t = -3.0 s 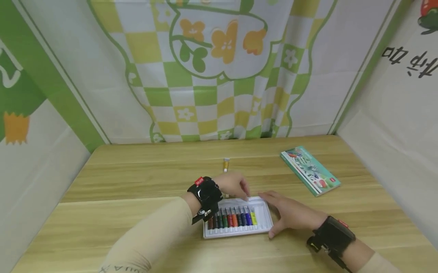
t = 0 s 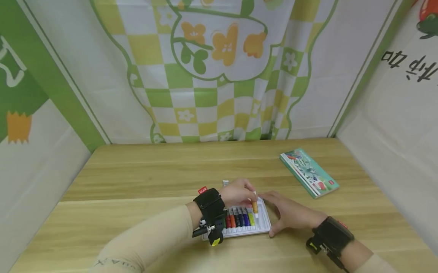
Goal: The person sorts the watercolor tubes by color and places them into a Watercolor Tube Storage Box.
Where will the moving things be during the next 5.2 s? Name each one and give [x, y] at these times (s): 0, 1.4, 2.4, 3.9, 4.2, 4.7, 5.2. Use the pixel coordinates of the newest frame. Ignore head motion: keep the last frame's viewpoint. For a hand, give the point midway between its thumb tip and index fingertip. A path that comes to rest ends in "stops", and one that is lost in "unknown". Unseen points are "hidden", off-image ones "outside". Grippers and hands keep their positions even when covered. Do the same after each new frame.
ochre yellow paint tube: [255, 208] [258, 221] [257, 221] [255, 217] stops
white paint tube: [226, 184] [226, 184] [226, 184] [227, 189] [238, 191] [260, 209] [261, 213]
left hand: [250, 196] [250, 211] [247, 213] [227, 184] [235, 183] [255, 195] [256, 206]

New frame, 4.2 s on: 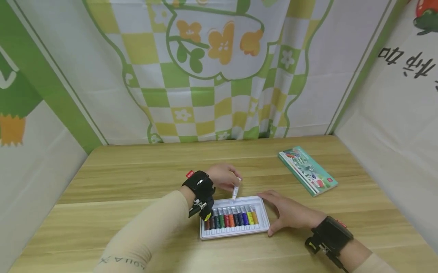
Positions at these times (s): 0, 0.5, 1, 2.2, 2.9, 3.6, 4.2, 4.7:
white paint tube: [236, 190] [259, 208] [260, 212] [262, 218] [256, 213] stops
left hand: [234, 182] [254, 195] [255, 205] [254, 214] [209, 212] [200, 223] stops

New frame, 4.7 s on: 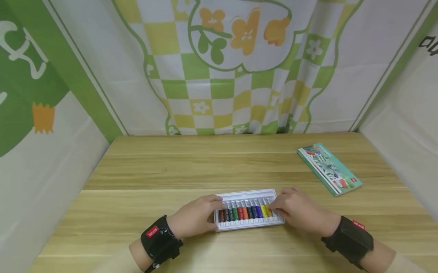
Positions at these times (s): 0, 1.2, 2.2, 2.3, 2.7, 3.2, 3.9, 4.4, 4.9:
ochre yellow paint tube: [269, 212] [266, 211] [249, 184] [248, 184] [242, 182] [231, 179] stops
white paint tube: [274, 213] [270, 211] [249, 181] [249, 180] [242, 178] [231, 175] stops
white plastic tray of paint tubes: [249, 210] [245, 210] [237, 204] [237, 204] [237, 202] [229, 200] stops
teal illustrated paint box sleeve: [329, 168] [329, 168] [329, 168] [329, 168] [329, 168] [329, 168] [320, 168] [315, 168] [299, 164]
left hand: [217, 217] [215, 211] [216, 194] [216, 193] [217, 188] [208, 188] stops
right hand: [264, 209] [263, 220] [255, 189] [255, 192] [244, 195] [234, 192] unknown

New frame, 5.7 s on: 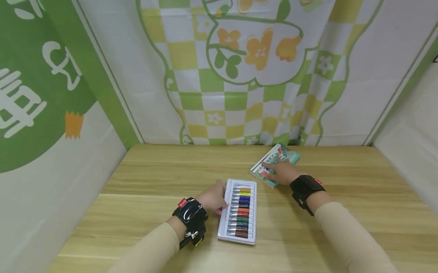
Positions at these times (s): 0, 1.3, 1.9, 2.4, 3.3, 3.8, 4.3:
ochre yellow paint tube: [244, 190] [252, 194] [253, 195] [254, 195] [252, 195] [254, 196] hidden
white paint tube: [244, 186] [253, 191] [254, 192] [255, 191] [254, 191] [255, 193] hidden
teal illustrated paint box sleeve: [274, 165] [268, 168] [265, 169] [263, 170] [261, 169] [261, 172] hidden
right hand: [256, 168] [257, 174] [253, 176] [251, 178] [266, 155] [268, 158] unknown

